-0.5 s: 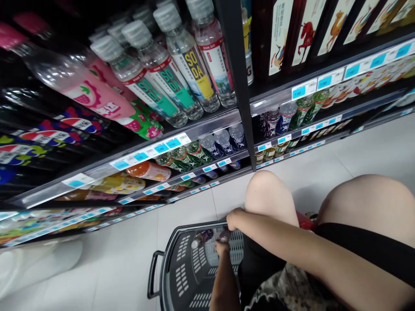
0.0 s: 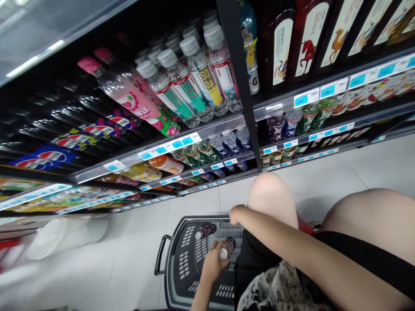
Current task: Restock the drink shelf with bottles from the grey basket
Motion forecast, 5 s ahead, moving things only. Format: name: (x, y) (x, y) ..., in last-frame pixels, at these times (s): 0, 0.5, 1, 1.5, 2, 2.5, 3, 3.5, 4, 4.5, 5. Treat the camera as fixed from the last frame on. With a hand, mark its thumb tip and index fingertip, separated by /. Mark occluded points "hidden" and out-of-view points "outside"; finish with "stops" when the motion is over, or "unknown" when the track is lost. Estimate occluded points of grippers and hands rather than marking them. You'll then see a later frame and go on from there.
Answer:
purple drink bottle with white cap: (227, 249) (218, 224) (231, 209) (240, 200) (247, 219) (249, 202) (253, 200) (257, 209) (248, 197) (275, 149) (277, 142)
left hand: (223, 258)/(226, 248) (198, 226)/(193, 215) (210, 197)/(198, 187) (240, 198)/(214, 177) (239, 207)/(221, 193) (250, 198)/(231, 176) (261, 199)/(239, 177) (278, 221)/(260, 196) (263, 199)/(232, 185) (285, 151)/(276, 138) (279, 143)/(276, 132)
right hand: (234, 224)/(232, 221) (222, 205)/(225, 223) (234, 200)/(234, 215) (235, 196)/(232, 221) unknown

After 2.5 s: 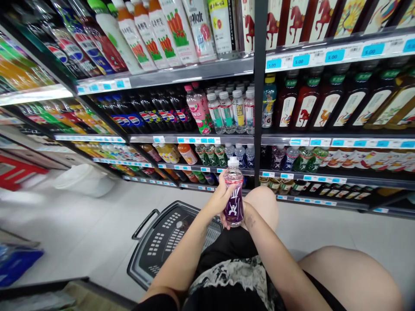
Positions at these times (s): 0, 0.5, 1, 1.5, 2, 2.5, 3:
purple drink bottle with white cap: (233, 194) (237, 194) (236, 201) (232, 176) (265, 166) (272, 167) (266, 164)
left hand: (235, 183)/(229, 168) (241, 187)/(233, 171) (245, 202)/(241, 185) (241, 181)/(227, 165) (273, 171)/(269, 159) (274, 168)/(273, 158) (271, 167)/(267, 156)
right hand: (225, 198)/(221, 216) (230, 196)/(220, 217) (232, 194)/(222, 203) (257, 184)/(244, 184) (239, 198)/(235, 189) (255, 183)/(251, 183) (252, 182)/(248, 183)

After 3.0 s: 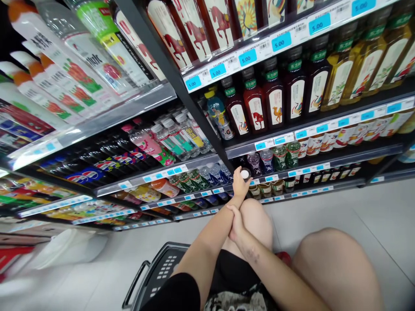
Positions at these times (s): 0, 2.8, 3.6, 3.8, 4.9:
purple drink bottle with white cap: (246, 175) hidden (236, 169) stops
left hand: (251, 177)/(242, 167) (242, 153)/(242, 145) (244, 195)/(247, 193) (225, 194)/(228, 191) (202, 179)/(201, 167)
right hand: (229, 205)/(227, 206) (229, 204)/(218, 208) (193, 244)/(190, 259) (187, 250)/(187, 269) (199, 231)/(196, 236)

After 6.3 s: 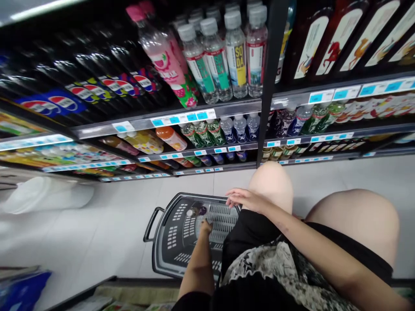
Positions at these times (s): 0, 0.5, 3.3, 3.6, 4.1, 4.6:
purple drink bottle with white cap: (197, 211) (197, 211) hidden (226, 227) (240, 192) (260, 185)
left hand: (211, 222)/(206, 219) (204, 220)/(189, 219) unknown
right hand: (228, 198)/(225, 197) (229, 213)/(227, 207) (248, 213)/(248, 210) (244, 216)/(243, 211) (242, 215)/(241, 178) (249, 208)/(246, 184)

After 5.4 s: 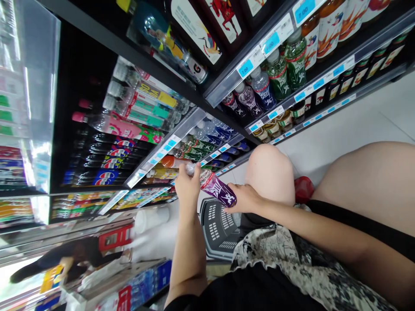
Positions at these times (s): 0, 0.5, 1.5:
purple drink bottle with white cap: (213, 186) (206, 181) (238, 118)
left hand: (199, 164)/(194, 167) (190, 169)/(178, 165) (234, 117)/(222, 108)
right hand: (225, 211)/(229, 193) (223, 202)/(225, 174) (220, 191)/(225, 162)

